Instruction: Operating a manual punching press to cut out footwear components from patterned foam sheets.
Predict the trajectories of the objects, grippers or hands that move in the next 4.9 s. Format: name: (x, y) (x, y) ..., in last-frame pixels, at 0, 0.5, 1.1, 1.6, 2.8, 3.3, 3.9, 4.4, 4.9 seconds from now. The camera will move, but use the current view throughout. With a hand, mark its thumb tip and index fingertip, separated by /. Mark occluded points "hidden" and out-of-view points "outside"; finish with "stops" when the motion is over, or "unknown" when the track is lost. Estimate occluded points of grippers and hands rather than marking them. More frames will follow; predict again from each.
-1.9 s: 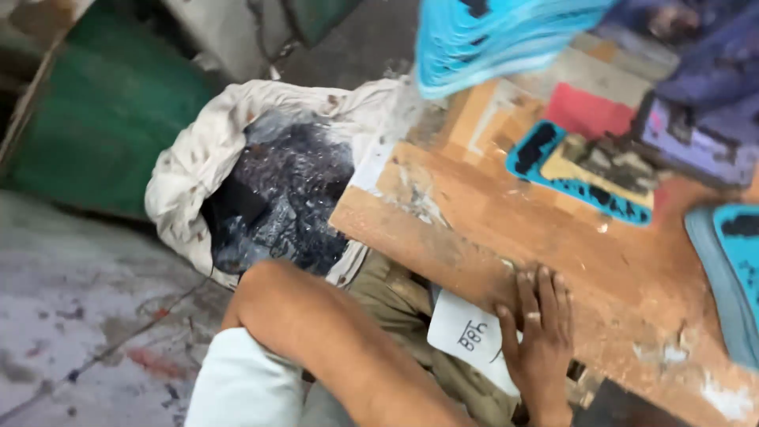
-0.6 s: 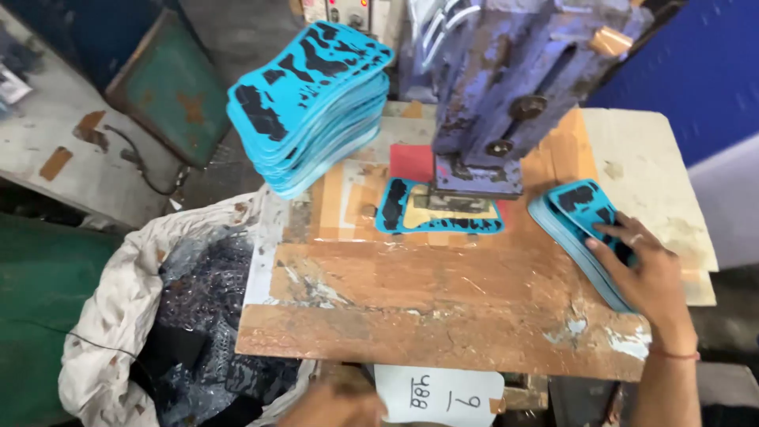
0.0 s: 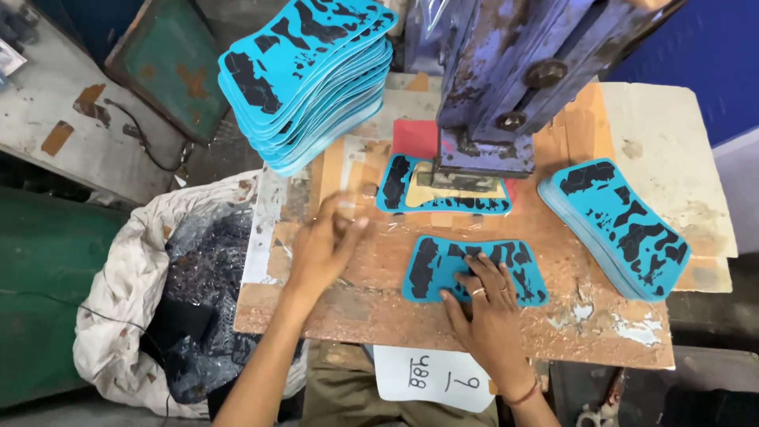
blue and black foam piece: (441, 193) (413, 227) (345, 288) (338, 293) (300, 55) stops
blue and black foam piece: (472, 270) (474, 272) (446, 197) (440, 193) (440, 193) (448, 189) (330, 287) (336, 280) (338, 281)
blue and black foam piece: (620, 225) (620, 225) (620, 225) (620, 225) (479, 271) (463, 268) (441, 192) stops
left hand: (364, 221)/(348, 196) (355, 234)/(350, 224) (314, 284)/(310, 285) (307, 287)/(305, 284) (356, 254)/(350, 230) (401, 178)/(384, 181) (301, 279)/(298, 281) (307, 275)/(299, 280) (306, 272)/(302, 267)
right hand: (446, 297)/(459, 278) (411, 331)/(431, 282) (381, 247)/(400, 203) (429, 330)/(437, 296) (484, 297)/(490, 273) (428, 298)/(439, 271) (383, 246)/(399, 200) (436, 289)/(445, 264) (506, 292)/(502, 285)

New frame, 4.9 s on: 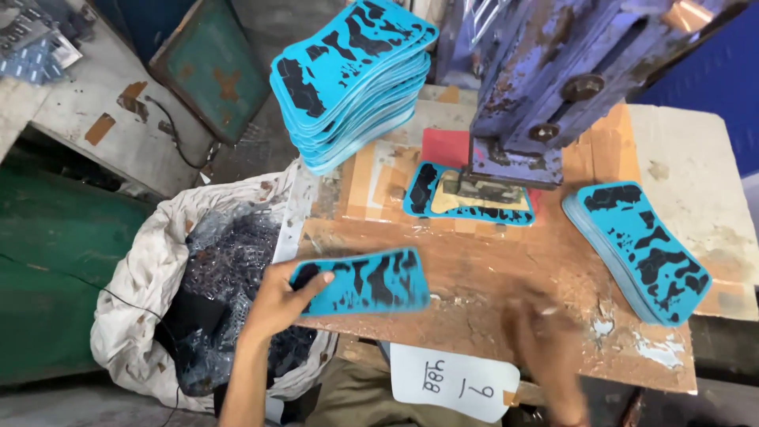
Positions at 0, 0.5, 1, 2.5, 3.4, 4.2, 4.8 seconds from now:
blue and black foam piece: (359, 282) (334, 65) (334, 65) (334, 65) hidden hidden hidden
blue and black foam piece: (467, 202) (467, 202) (467, 202) (354, 269) (335, 44) (340, 62) (340, 62)
blue and black foam piece: (643, 249) (637, 232) (480, 277) (461, 203) (461, 203) (461, 203) (328, 275)
blue and black foam piece: hidden hidden (632, 248) (632, 248) (611, 235) (477, 282) (470, 236)
left hand: (329, 271)/(325, 266) (287, 85)/(245, 39) (368, 252)/(367, 259) (320, 265)/(319, 268) (290, 58)/(249, 10) (393, 219)/(378, 188) (293, 271)/(295, 266)
right hand: (524, 304)/(520, 297) (621, 257)/(633, 249) (456, 300)/(469, 285) (428, 308)/(438, 266) (594, 255)/(628, 231) (459, 314)/(469, 291) (417, 298)/(431, 248)

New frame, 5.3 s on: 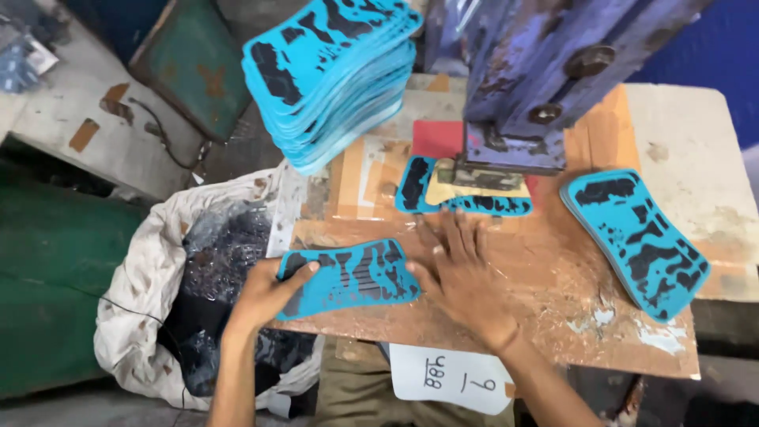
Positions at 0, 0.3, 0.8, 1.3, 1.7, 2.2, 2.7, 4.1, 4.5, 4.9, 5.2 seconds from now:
blue and black foam piece: (346, 278) (347, 273) (312, 156) (312, 32) (312, 32) (312, 32) (312, 32) hidden hidden hidden hidden
blue and black foam piece: (463, 196) (463, 196) (463, 196) (463, 196) (463, 196) (465, 198) (349, 284) (315, 41) stops
blue and black foam piece: (638, 242) (638, 242) (638, 242) (525, 279) (484, 268) (480, 268) (456, 188) (458, 190) (458, 190) (458, 190) (466, 199)
blue and black foam piece: hidden hidden hidden (635, 233) (635, 233) (635, 233) (635, 233) (624, 213) (637, 208) (479, 266) (480, 266)
left hand: (314, 268)/(310, 273) (312, 268)/(311, 272) (266, 168)/(263, 148) (294, 173)/(286, 152) (372, 241)/(361, 211) (416, 200)/(401, 203) (320, 275)/(311, 279) (250, 53)/outside (361, 250)/(360, 228) (391, 200)/(371, 168) (414, 205)/(402, 204)
right hand: (412, 266)/(426, 220) (437, 316)/(447, 274) (548, 259)/(587, 228) (512, 297)/(526, 270) (454, 289)/(465, 266) (425, 325)/(445, 278) (398, 245)/(415, 198) (619, 244)/(641, 230) (645, 238)/(649, 238) (468, 299)/(479, 283) (418, 328)/(439, 281)

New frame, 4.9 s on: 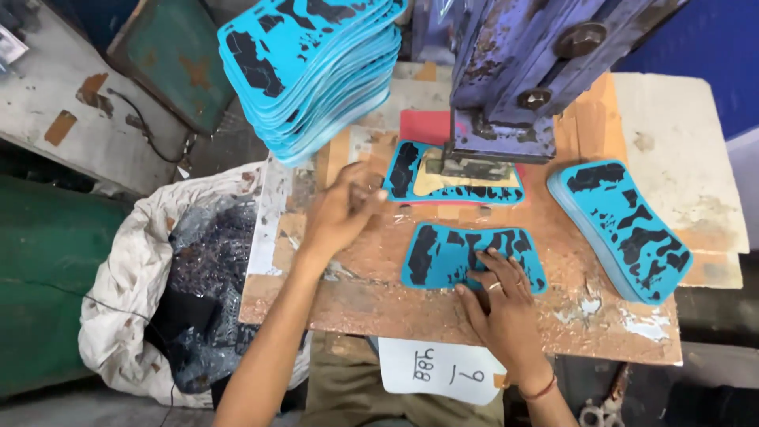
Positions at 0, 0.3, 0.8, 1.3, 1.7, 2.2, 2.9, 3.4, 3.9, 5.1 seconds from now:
blue and black foam piece: (453, 181) (459, 191) (348, 271) (348, 276) (342, 259) (302, 32) (302, 32) (302, 32) (302, 32) hidden
blue and black foam piece: (472, 257) (473, 257) (447, 181) (451, 187) (451, 187) (451, 187) (451, 187) (403, 230) (356, 280) (285, 13)
blue and black foam piece: (626, 229) (626, 229) (626, 229) (626, 229) (626, 229) (623, 207) (476, 262) (476, 265) (454, 192) (449, 188)
blue and black foam piece: hidden hidden hidden hidden hidden hidden (625, 234) (625, 234) (625, 234) (609, 214)
left hand: (382, 193)/(363, 160) (407, 197)/(394, 197) (310, 265)/(312, 260) (317, 273)/(314, 268) (301, 253)/(299, 247) (232, 59)/(179, 10) (377, 218)/(356, 182) (353, 226)/(344, 230) (321, 273)/(320, 268) (241, 27)/outside
right hand: (461, 290)/(472, 274) (412, 321)/(431, 273) (383, 237)/(398, 189) (422, 306)/(434, 262) (470, 302)/(481, 265) (621, 229)/(634, 221) (448, 294)/(459, 273) (414, 333)/(433, 280) (388, 242)/(407, 197) (583, 233)/(620, 206)

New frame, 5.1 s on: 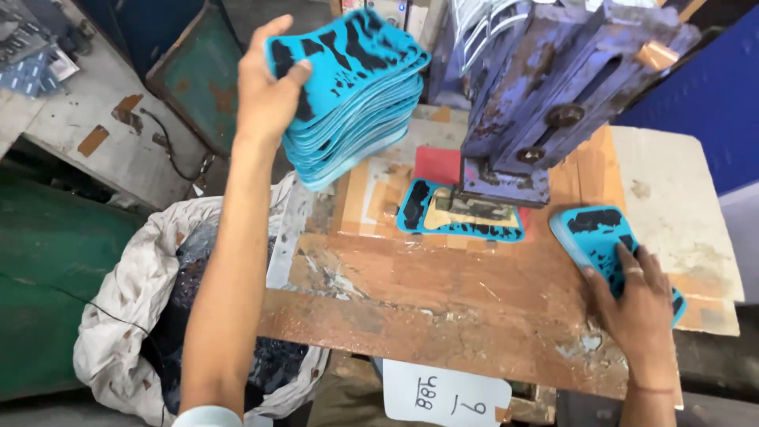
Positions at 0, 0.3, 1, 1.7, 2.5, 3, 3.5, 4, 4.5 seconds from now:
blue and black foam piece: (344, 59) (356, 76) (356, 76) (356, 76) (356, 76) hidden hidden hidden hidden
blue and black foam piece: (460, 219) (460, 219) (460, 219) (362, 293) (371, 298) (341, 51) (351, 78) stops
blue and black foam piece: (617, 255) (619, 264) (488, 287) (470, 213) (465, 218) (465, 218) (465, 218) (465, 218) (358, 275)
blue and black foam piece: hidden hidden (621, 260) (621, 260) (621, 260) (621, 260) (609, 259) (493, 287) (487, 285)
left hand: (305, 67)/(284, 22) (333, 176)/(321, 157) (419, 210)/(404, 198) (331, 285)/(326, 285) (340, 288)/(332, 293) (299, 61)/(273, 20) (378, 259)/(374, 233) (417, 217)/(402, 190) (320, 276)/(321, 262)
right hand: (592, 271)/(627, 248) (612, 281)/(630, 265) (472, 309)/(483, 301) (411, 265)/(429, 221) (439, 336)/(452, 299) (580, 273)/(630, 239) (584, 295)/(588, 285) (466, 311)/(477, 301) (424, 349)/(446, 297)

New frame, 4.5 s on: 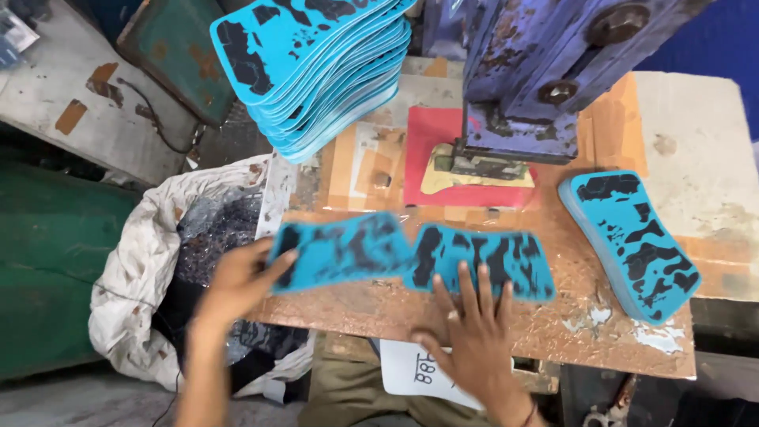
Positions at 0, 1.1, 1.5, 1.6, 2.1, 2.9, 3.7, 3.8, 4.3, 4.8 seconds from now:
blue and black foam piece: (340, 251) (331, 258) (333, 258) (334, 260) (339, 251) (303, 24) stops
blue and black foam piece: (479, 262) (451, 189) (451, 189) (451, 189) (451, 189) (451, 189) (464, 181) (466, 177) (331, 273) (346, 283)
blue and black foam piece: (633, 243) (633, 243) (633, 243) (633, 243) (633, 243) (619, 231) (479, 265) (480, 261) (469, 190) (460, 187)
left hand: (299, 255)/(300, 239) (297, 256)/(299, 255) (297, 257)/(300, 253) (298, 258)/(300, 253) (304, 254)/(305, 244) (282, 150)/(263, 127) (408, 175)/(392, 170) (418, 166)/(398, 173) (299, 268)/(298, 261) (317, 271)/(310, 275)
right hand: (415, 325)/(437, 270) (485, 323)/(487, 308) (500, 301)/(504, 298) (499, 298)/(503, 297) (500, 287)/(506, 285) (611, 237)/(628, 221) (458, 285)/(467, 273) (444, 291)/(458, 264) (405, 248)/(422, 195) (412, 284)/(425, 237)

